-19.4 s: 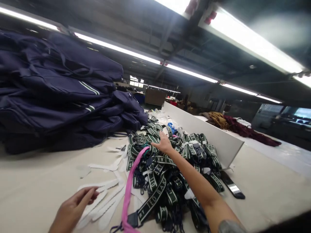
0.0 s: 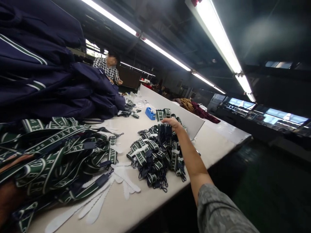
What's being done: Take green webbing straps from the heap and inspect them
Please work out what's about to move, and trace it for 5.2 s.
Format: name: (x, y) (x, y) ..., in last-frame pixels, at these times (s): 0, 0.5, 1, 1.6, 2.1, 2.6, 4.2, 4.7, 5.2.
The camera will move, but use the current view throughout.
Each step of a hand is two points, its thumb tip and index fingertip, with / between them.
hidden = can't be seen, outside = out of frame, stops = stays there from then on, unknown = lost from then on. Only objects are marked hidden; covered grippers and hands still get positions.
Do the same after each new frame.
tangled bunch of green webbing straps: hidden (29, 168) (24, 172) (37, 164) (37, 165) (36, 166) (53, 171) stops
folded green strap bundle: (164, 120) (169, 125) hidden hidden hidden hidden hidden hidden hidden
folded green strap bundle: (112, 150) (112, 150) (113, 149) (130, 126) (174, 117) hidden hidden hidden hidden
right hand: (161, 120)/(163, 121) (161, 124)/(161, 121) (107, 159)/(117, 144) (139, 135)/(137, 122) (174, 116)/(175, 116) (158, 132)/(155, 130) (93, 208)/(95, 182) unknown

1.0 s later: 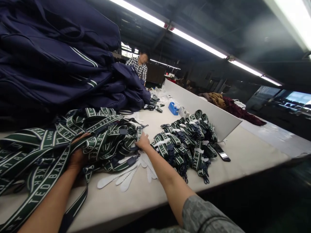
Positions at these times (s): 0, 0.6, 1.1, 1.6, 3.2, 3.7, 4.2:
tangled bunch of green webbing straps: (87, 142) (94, 139) (93, 139) (93, 140) (102, 145) stops
folded green strap bundle: (139, 137) (155, 118) (201, 113) hidden hidden hidden hidden
right hand: (135, 144)/(143, 133) (162, 128)/(161, 115) (200, 111)/(201, 112) (181, 127)/(178, 124) (127, 179)/(128, 160) outside (156, 186)/(137, 200)

